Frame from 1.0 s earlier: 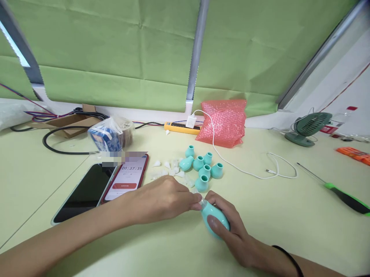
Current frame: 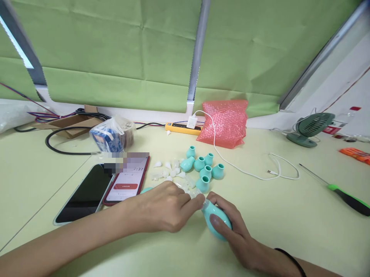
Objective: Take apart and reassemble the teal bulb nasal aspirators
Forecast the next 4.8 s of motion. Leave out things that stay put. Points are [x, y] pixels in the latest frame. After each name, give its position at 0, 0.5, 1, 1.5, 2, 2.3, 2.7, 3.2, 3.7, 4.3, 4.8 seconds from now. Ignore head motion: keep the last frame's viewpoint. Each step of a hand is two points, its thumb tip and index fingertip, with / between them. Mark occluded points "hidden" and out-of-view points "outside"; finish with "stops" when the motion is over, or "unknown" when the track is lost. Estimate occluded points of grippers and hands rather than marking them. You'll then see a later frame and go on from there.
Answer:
teal rubber bulb: [217, 221] [218, 219] [210, 222] [206, 224] [209, 246] [218, 267] [226, 201] [218, 186] stops
teal rubber bulb: [147, 190] [143, 199] [122, 229] [141, 212] [130, 232] [119, 252] [134, 248] [154, 243] [175, 236] outside [195, 250]
clear plastic connector: [205, 203] [203, 199] [193, 201] [188, 211] [193, 241] [185, 206] [179, 176] [183, 177] hidden hidden hidden
white silicone nozzle tip: hidden [197, 193] [192, 185] [178, 172] hidden hidden hidden hidden hidden hidden hidden
clear plastic connector: hidden hidden [144, 204] hidden hidden hidden hidden hidden hidden hidden [192, 224]
left hand: [194, 203]/[198, 203] [192, 207]/[198, 207] [195, 182]/[192, 190] [184, 173]/[183, 179] [201, 261]/[179, 249] [200, 275]/[171, 276] [177, 179]/[173, 174] [177, 176]/[172, 178] [180, 185]/[169, 211] [224, 218]/[193, 250] [185, 166]/[192, 175]
right hand: [212, 216]/[212, 219] [210, 213]/[211, 216] [204, 215]/[205, 220] [198, 228]/[200, 228] [198, 263]/[195, 248] outside [217, 207]/[210, 201] [218, 189]/[215, 182] [199, 244]/[193, 210] outside [193, 235]/[185, 246]

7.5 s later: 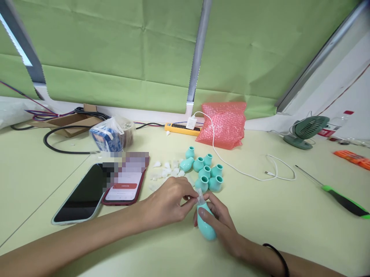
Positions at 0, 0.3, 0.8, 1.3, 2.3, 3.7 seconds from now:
white silicone nozzle tip: [198, 192] [198, 191] [199, 190] [199, 188] [201, 191] [183, 172]
left hand: [197, 198]/[201, 207] [196, 196]/[205, 202] [201, 195]/[201, 201] [193, 198]/[194, 203] [202, 198]/[203, 203] [181, 172]/[183, 177]
right hand: [200, 209]/[200, 210] [201, 204]/[201, 205] [202, 204]/[203, 207] [203, 201]/[204, 205] [205, 206]/[205, 209] [200, 215]/[200, 214]

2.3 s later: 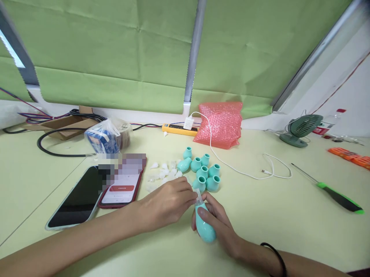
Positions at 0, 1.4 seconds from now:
clear plastic connector: [199, 199] [193, 204]
white silicone nozzle tip: [196, 192] [178, 173]
left hand: [196, 199]/[198, 204] [177, 174]/[179, 179]
right hand: [200, 207]/[200, 210] [194, 217]/[196, 215]

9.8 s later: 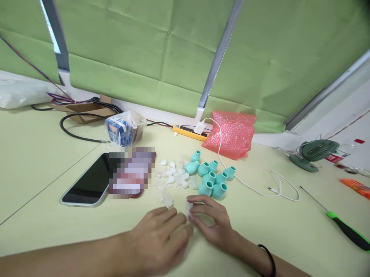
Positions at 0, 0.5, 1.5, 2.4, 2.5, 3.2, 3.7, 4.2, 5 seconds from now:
clear plastic connector: [189, 209] [191, 201] [212, 229] [188, 203] [186, 204] [192, 205] [196, 206] [191, 204] [190, 206]
left hand: [184, 236]/[192, 226] [190, 207]/[193, 192] [213, 242]/[210, 215] [192, 210]/[196, 197] [190, 211]/[191, 198] [185, 213]/[180, 210] [194, 212]/[197, 206] [192, 207]/[187, 205] [194, 210]/[194, 212]
right hand: [194, 216]/[190, 216] [196, 208]/[194, 208] [211, 198]/[211, 199] [202, 204]/[200, 205] [201, 206]/[199, 207] [201, 209]/[201, 210] [202, 209]/[202, 210] [198, 210]/[197, 210] [199, 210]/[196, 210]

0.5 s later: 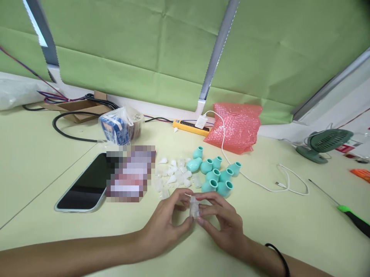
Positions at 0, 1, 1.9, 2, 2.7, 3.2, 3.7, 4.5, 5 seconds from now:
clear plastic connector: [194, 209] [219, 239] [191, 211] [189, 211] [195, 212] [200, 214] [194, 211] stops
left hand: [193, 216]/[196, 198] [221, 255]/[217, 223] [196, 218]/[200, 203] [193, 219]/[194, 204] [188, 220]/[182, 216] [198, 220]/[201, 213] [196, 214]/[189, 212] [198, 218]/[198, 219] [197, 216]/[196, 219]
right hand: [200, 217]/[197, 218] [217, 205]/[217, 206] [206, 211]/[204, 213] [206, 213]/[204, 215] [206, 217]/[206, 219] [207, 217]/[207, 220] [203, 217]/[201, 219] [203, 219]/[200, 220] [204, 221]/[197, 218]

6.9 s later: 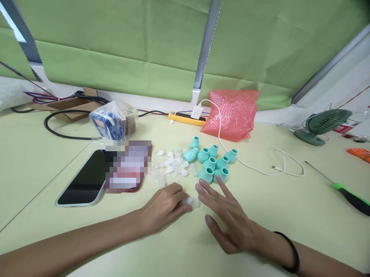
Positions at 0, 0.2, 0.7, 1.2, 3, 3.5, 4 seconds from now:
clear plastic connector: [194, 202] [189, 201] [191, 203] [193, 206] [196, 206] [197, 208] [201, 216]
left hand: [191, 205]/[185, 207] [192, 206]/[185, 208] [191, 206]/[186, 207] [195, 213]/[195, 200] unknown
right hand: [208, 220]/[193, 200] [207, 219]/[192, 201] [207, 220]/[193, 204] [196, 212]/[194, 206] [199, 211]/[197, 204] [200, 213]/[196, 206] [202, 222]/[198, 215]

